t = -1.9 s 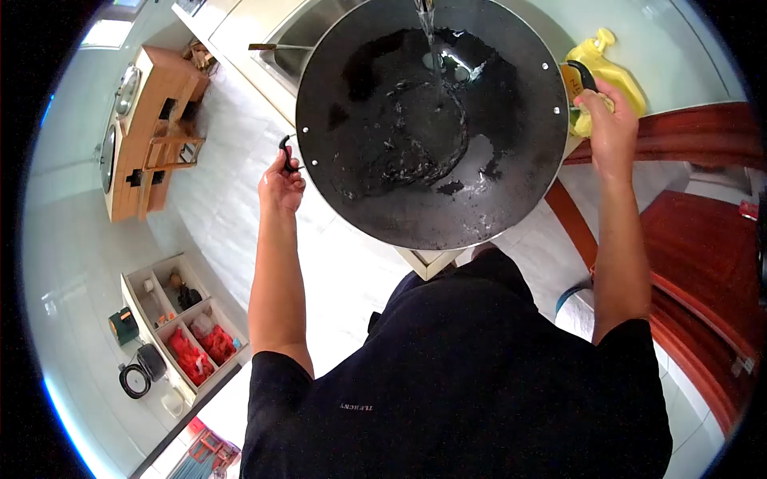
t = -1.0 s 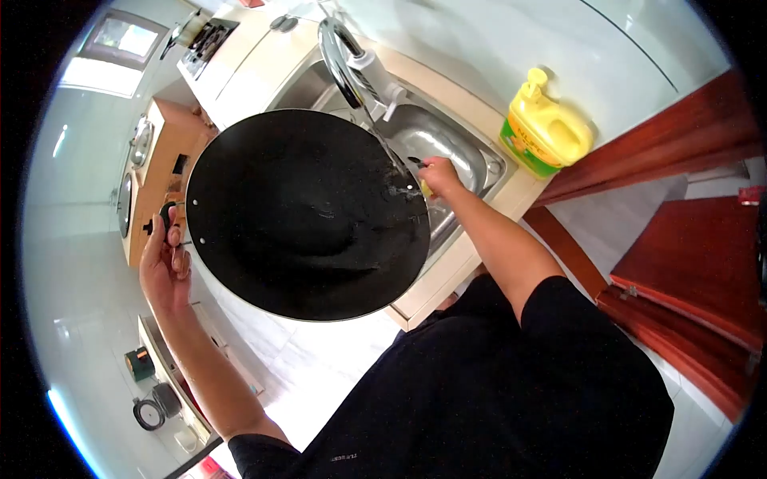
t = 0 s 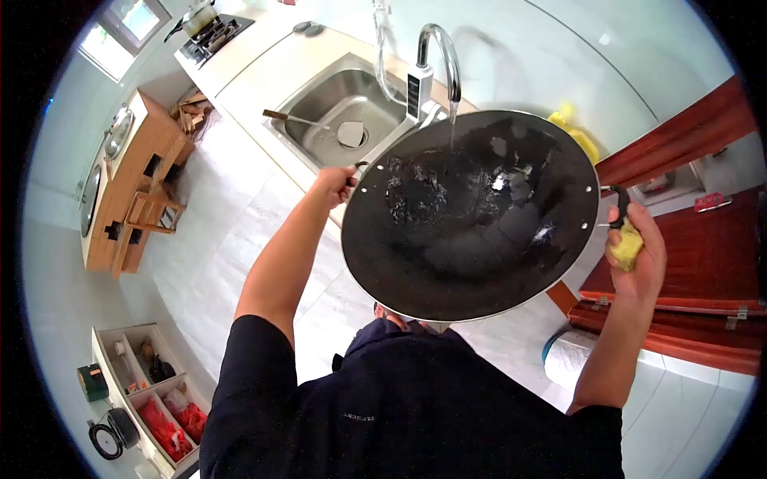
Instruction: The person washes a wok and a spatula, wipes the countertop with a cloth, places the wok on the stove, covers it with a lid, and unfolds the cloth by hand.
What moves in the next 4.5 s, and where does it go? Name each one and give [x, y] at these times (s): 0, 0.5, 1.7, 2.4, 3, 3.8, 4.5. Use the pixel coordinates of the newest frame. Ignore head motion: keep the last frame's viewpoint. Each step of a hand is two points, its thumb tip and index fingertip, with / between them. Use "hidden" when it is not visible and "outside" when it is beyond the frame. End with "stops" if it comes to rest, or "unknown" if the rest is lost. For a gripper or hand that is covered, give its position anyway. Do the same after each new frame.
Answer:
black two-handled wok: [470, 216] [508, 212] [505, 221] [497, 241] [350, 192] [324, 130] [313, 135]
yellow cloth: [626, 245] [612, 170] [617, 186] [647, 178] [465, 240] [440, 216] [490, 222]
left hand: [354, 165]/[352, 176] [424, 177]/[423, 186] [407, 166]/[407, 160] [406, 180]/[405, 188] [253, 81]/[272, 81] outside/[181, 0] [180, 6]/[204, 5]
right hand: [637, 207]/[626, 197] [628, 113]/[602, 107] [637, 115]/[638, 125] [673, 110]/[653, 106] [473, 219]/[468, 223] [433, 216]/[432, 221] [421, 207]/[418, 218]

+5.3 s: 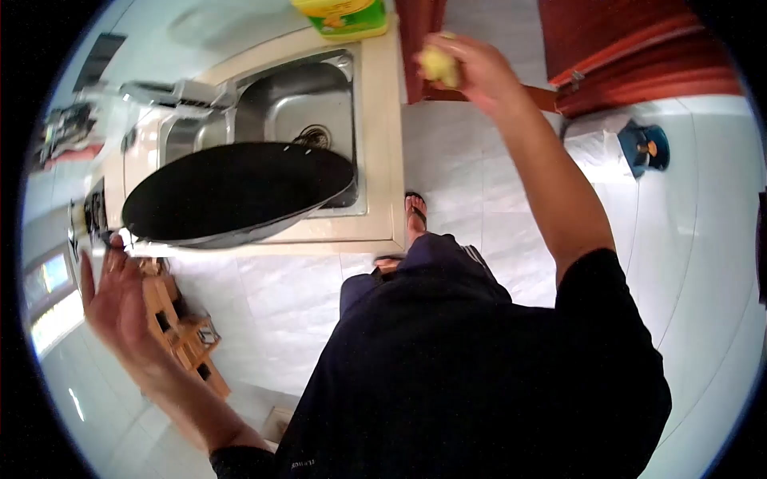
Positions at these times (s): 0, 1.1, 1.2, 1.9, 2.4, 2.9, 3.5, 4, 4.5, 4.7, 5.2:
black two-handled wok: [237, 194] [276, 186] stops
yellow cloth: [439, 66] [241, 174] [300, 144] [322, 277] [308, 188] [293, 225] [308, 247] [315, 241] [304, 201] [343, 160] [410, 68]
left hand: [90, 255]/[108, 235] [415, 366]/[414, 368] [465, 358]/[471, 357] [326, 270]/[298, 268] [292, 241]/[295, 223] [322, 242]/[303, 244] [332, 272]/[328, 264] [314, 294]/[311, 279] [357, 211]/[335, 201] [231, 298]/[213, 305] [188, 291]/[192, 281]
right hand: [435, 40]/[426, 42] [212, 155]/[199, 198] [276, 143]/[269, 145] [330, 267]/[306, 275] [311, 178]/[293, 174] [310, 199]/[283, 202] [289, 187]/[289, 194] [311, 186]/[290, 186] [312, 185]/[301, 210] [336, 154]/[320, 167] [413, 48]/[389, 57]

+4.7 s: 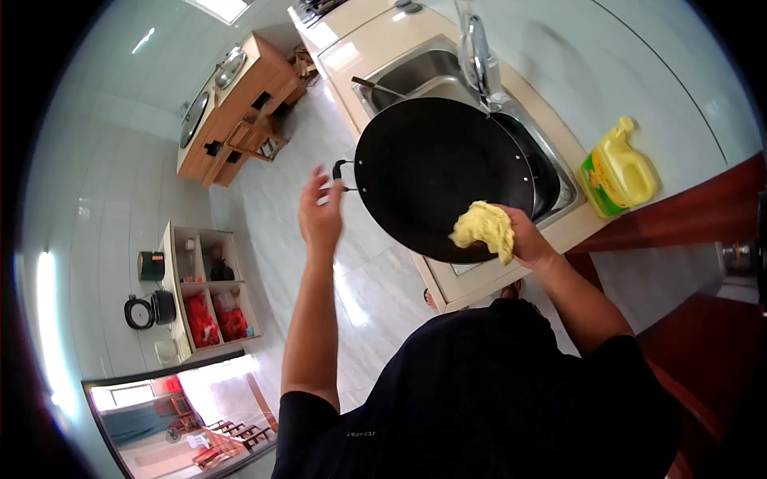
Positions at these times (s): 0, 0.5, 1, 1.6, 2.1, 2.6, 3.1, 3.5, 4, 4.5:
yellow cloth: [484, 229] [575, 238] [581, 224] [556, 219] [538, 210] [407, 201] [426, 237] [388, 203] [451, 230] [369, 158]
left hand: [337, 183]/[323, 168] [330, 149]/[338, 147] [327, 123]/[333, 119] [330, 140]/[326, 136] [345, 169]/[344, 166] [350, 165]/[354, 171] [348, 164]/[354, 169] [349, 166]/[352, 171] [346, 164]/[355, 171] [338, 163]/[351, 171]
right hand: [486, 222]/[471, 213] [591, 233]/[577, 217] [600, 216]/[585, 202] [577, 216]/[559, 207] [549, 213]/[537, 199] [411, 206]/[404, 183] [427, 255]/[421, 231] [382, 215]/[377, 199] [450, 245]/[436, 225] [356, 167]/[363, 143]

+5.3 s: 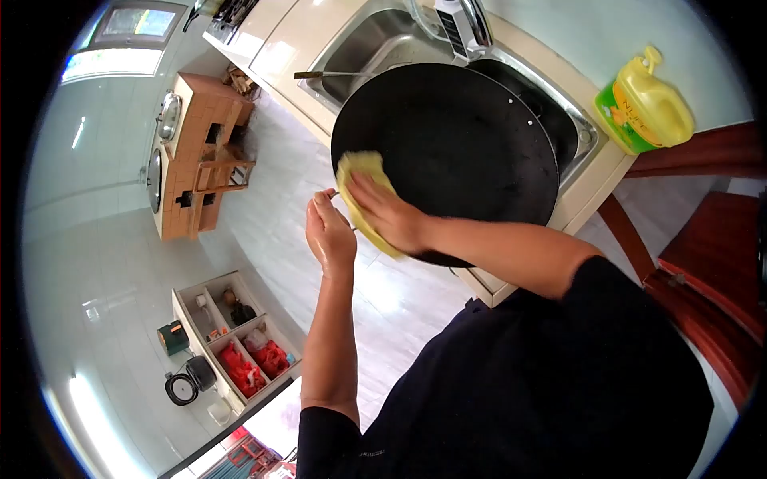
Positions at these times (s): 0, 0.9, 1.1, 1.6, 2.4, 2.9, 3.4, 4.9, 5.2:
yellow cloth: [364, 195] [393, 221] [348, 146] [341, 168] [372, 211] [413, 235] [393, 230] [353, 164] [422, 97]
right hand: [363, 217]/[352, 182] [390, 237]/[378, 203] [331, 153]/[337, 120] [335, 183]/[329, 147] [367, 225]/[358, 189] [412, 252]/[391, 220] [392, 244]/[372, 211] [356, 189]/[334, 153] [411, 114]/[406, 83]

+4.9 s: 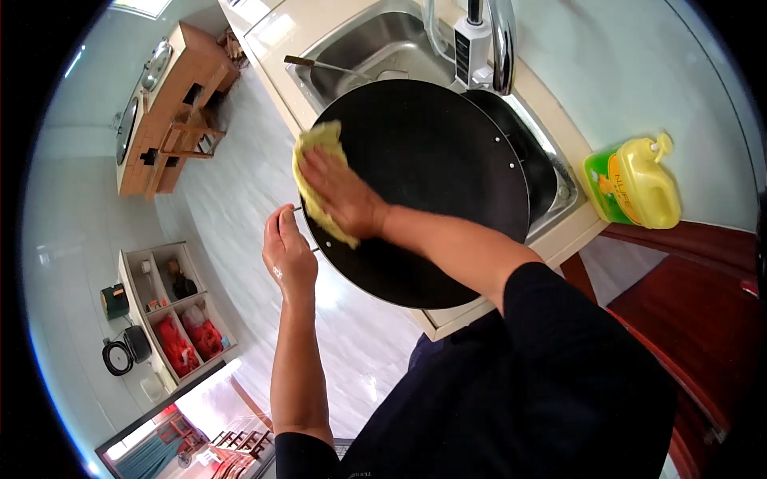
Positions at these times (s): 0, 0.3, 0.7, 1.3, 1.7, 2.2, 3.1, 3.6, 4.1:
yellow cloth: [321, 177] [410, 116] [486, 148] [394, 256] [474, 173] [434, 149] [405, 119] [512, 183] [391, 269]
right hand: [318, 205]/[303, 162] [393, 131]/[398, 98] [473, 159]/[477, 128] [391, 281]/[372, 246] [464, 194]/[461, 162] [425, 172]/[424, 139] [388, 140]/[393, 103] [506, 208]/[501, 176] [402, 311]/[376, 272]

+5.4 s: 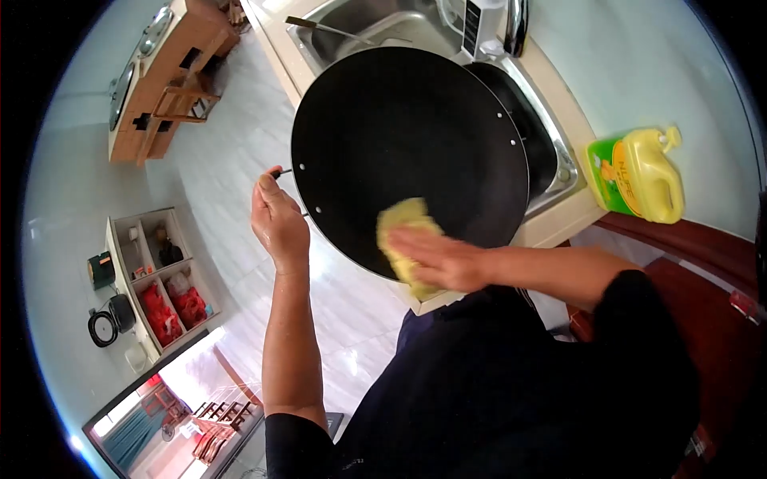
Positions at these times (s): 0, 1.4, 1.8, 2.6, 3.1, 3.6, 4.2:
black two-handled wok: [410, 165] [413, 172] [269, 253] [134, 181] [128, 126] [134, 55] [151, 44]
yellow cloth: [409, 242] [545, 132] [437, 179] [181, 122] [166, 71] outside outside
left hand: [266, 175]/[283, 169] [270, 197]/[285, 196] [166, 252]/[182, 247] [84, 229]/[94, 230] [89, 170]/[92, 171] [104, 62]/[103, 59] [127, 49]/[127, 48]
right hand: [414, 275]/[391, 240] [568, 113]/[568, 113] [451, 149]/[443, 158] [177, 101]/[190, 105] [166, 59]/[167, 66] outside outside

